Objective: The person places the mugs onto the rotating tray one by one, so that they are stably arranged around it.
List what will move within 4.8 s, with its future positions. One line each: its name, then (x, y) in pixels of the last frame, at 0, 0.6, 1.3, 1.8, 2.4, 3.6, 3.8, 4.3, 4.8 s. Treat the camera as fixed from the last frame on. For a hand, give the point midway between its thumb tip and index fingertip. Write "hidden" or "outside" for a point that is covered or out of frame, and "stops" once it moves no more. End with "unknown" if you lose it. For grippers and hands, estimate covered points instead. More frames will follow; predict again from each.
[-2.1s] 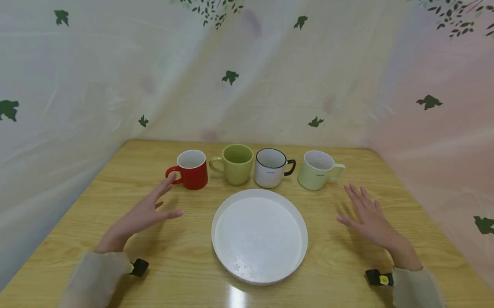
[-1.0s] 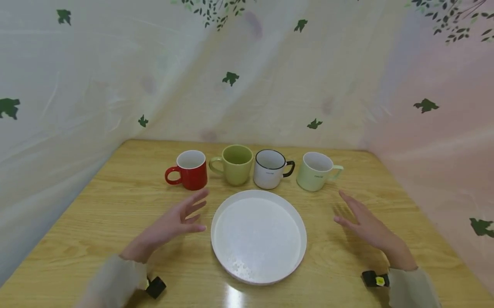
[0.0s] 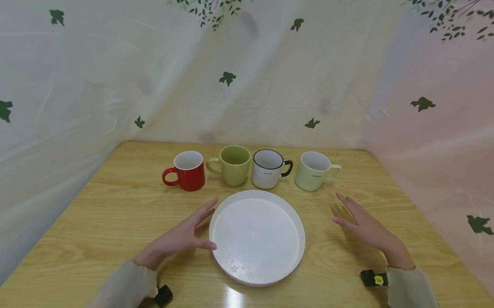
right hand: (336, 205) (335, 205) (332, 206) (337, 184) (339, 169) (331, 166) (330, 164) (331, 167) (329, 171)

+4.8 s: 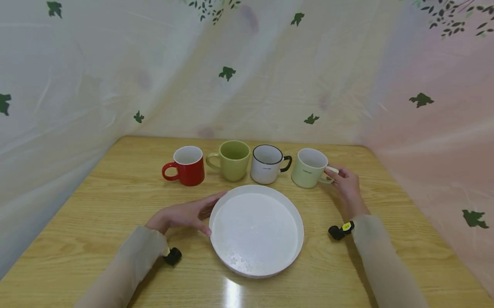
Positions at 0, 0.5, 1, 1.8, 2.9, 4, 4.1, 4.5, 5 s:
pale green mug: (310, 168) (308, 169) (308, 169) (308, 170) (307, 169) (314, 165) (315, 165) (309, 167) (293, 174)
right hand: (328, 167) (324, 170) (325, 168) (325, 168) (324, 169) (331, 166) (332, 166) (330, 170) (316, 177)

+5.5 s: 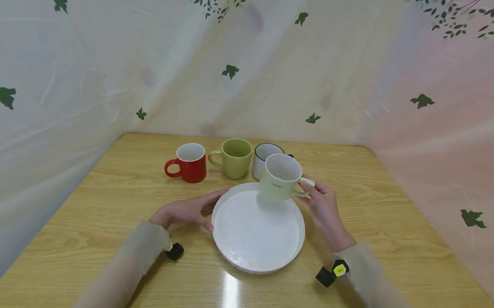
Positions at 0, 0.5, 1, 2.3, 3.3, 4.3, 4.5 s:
pale green mug: (280, 178) (269, 182) (259, 189) (256, 191) stops
right hand: (303, 179) (292, 181) (282, 185) (276, 185) (274, 180) (291, 161) (295, 156)

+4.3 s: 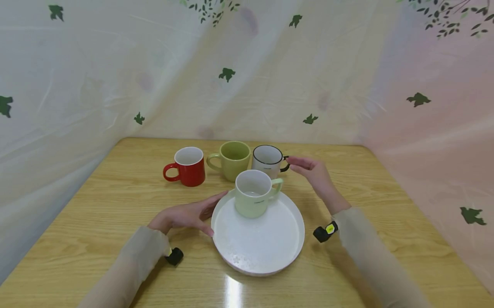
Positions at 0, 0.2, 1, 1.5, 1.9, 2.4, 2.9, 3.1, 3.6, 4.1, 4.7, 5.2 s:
white mug with black rim and handle: (267, 161) (267, 161) (267, 161) (268, 161) (268, 160) (266, 161) (265, 161) (266, 161) (280, 161) (302, 171) (311, 186) (311, 190)
right hand: (289, 162) (293, 158) (284, 157) (284, 158) (284, 158) (283, 158) (281, 159) (283, 160) (298, 158) (321, 168) (333, 185) (334, 190)

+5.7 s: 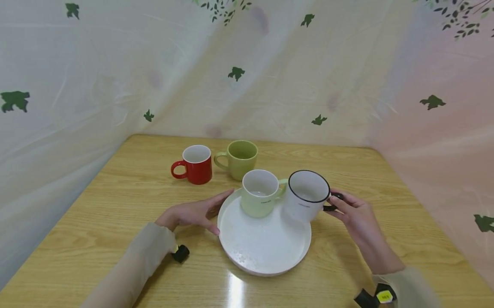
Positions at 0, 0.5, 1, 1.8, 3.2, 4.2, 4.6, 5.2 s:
white mug with black rim and handle: (306, 196) (298, 192) (287, 187) (274, 185) (264, 192) stops
right hand: (330, 195) (321, 190) (309, 185) (296, 182) (284, 187) (286, 183) (282, 183) (281, 183)

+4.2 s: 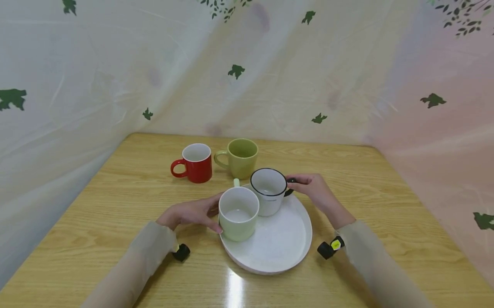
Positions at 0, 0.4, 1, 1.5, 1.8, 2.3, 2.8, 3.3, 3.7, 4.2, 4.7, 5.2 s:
right hand: (287, 182) (283, 182) (282, 181) (290, 188) (296, 196) (301, 210) (299, 211) (298, 211) (299, 212) (298, 214) (300, 218) (302, 223)

